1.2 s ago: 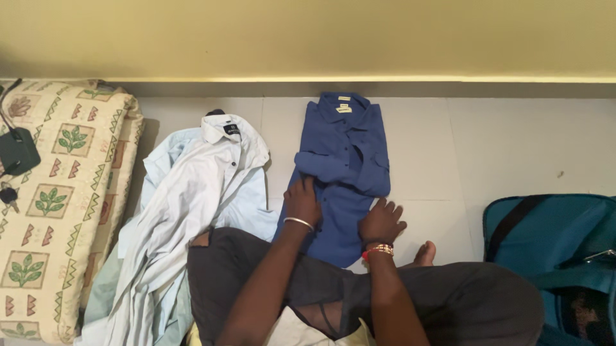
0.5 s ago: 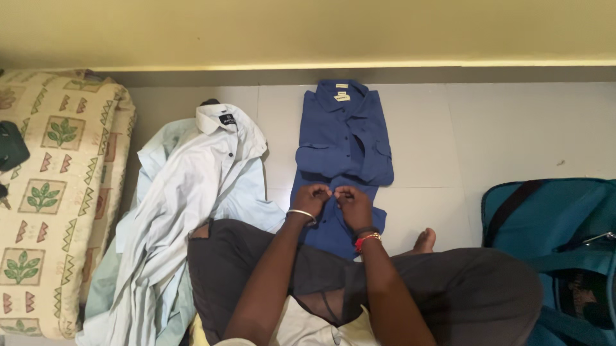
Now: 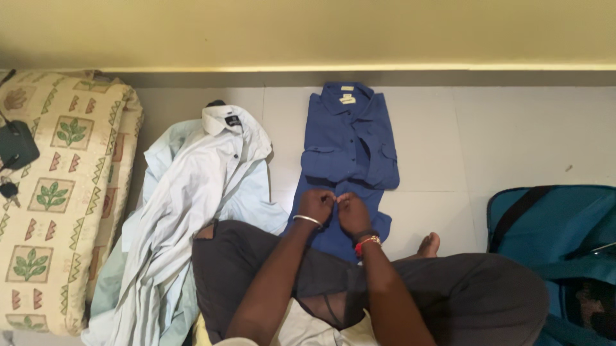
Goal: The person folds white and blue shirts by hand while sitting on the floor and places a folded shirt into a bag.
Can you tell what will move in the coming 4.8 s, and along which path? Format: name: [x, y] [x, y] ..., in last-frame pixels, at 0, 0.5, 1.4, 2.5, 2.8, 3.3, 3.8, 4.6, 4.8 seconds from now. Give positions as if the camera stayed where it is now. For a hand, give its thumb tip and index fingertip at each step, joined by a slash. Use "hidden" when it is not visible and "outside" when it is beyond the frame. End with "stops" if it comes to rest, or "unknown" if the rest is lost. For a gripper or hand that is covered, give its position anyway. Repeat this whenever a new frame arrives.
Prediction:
left hand: [333, 197]/[333, 195] [330, 196]/[340, 191] [333, 211]/[334, 181] [334, 212]/[333, 213] [337, 208]/[335, 209] [336, 208]/[335, 210] [334, 210]/[335, 210] [334, 215]/[337, 201] [336, 219]/[337, 214]
right hand: [342, 199]/[341, 200] [339, 200]/[338, 196] [339, 204]/[350, 197] [342, 215]/[343, 215] [340, 212]/[344, 211] [340, 212]/[342, 213] [341, 211]/[343, 214] [352, 204]/[357, 207] [375, 194]/[383, 194]

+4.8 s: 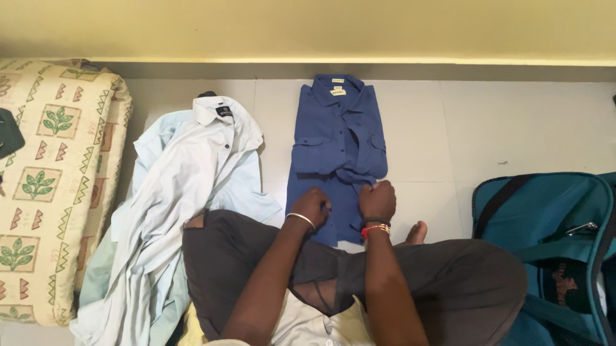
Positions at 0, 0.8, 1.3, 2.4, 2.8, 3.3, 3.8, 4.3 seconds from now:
dark blue button-up shirt: [338, 162] [341, 171] [336, 178] [335, 193] [342, 192] [351, 216] [391, 234] [251, 222]
left hand: [327, 212]/[328, 207] [331, 206]/[327, 188] [336, 237]/[332, 234] [322, 136]/[304, 119] [338, 145]/[323, 138] [365, 206]/[365, 179] [319, 290]/[334, 275] [161, 300]/[153, 265]
right hand: [365, 187]/[372, 187] [364, 180]/[374, 151] [341, 228]/[343, 210] [366, 196]/[369, 177] [373, 190]/[382, 154] [371, 207]/[366, 183] [456, 141]/[468, 143] [378, 95]/[377, 79]

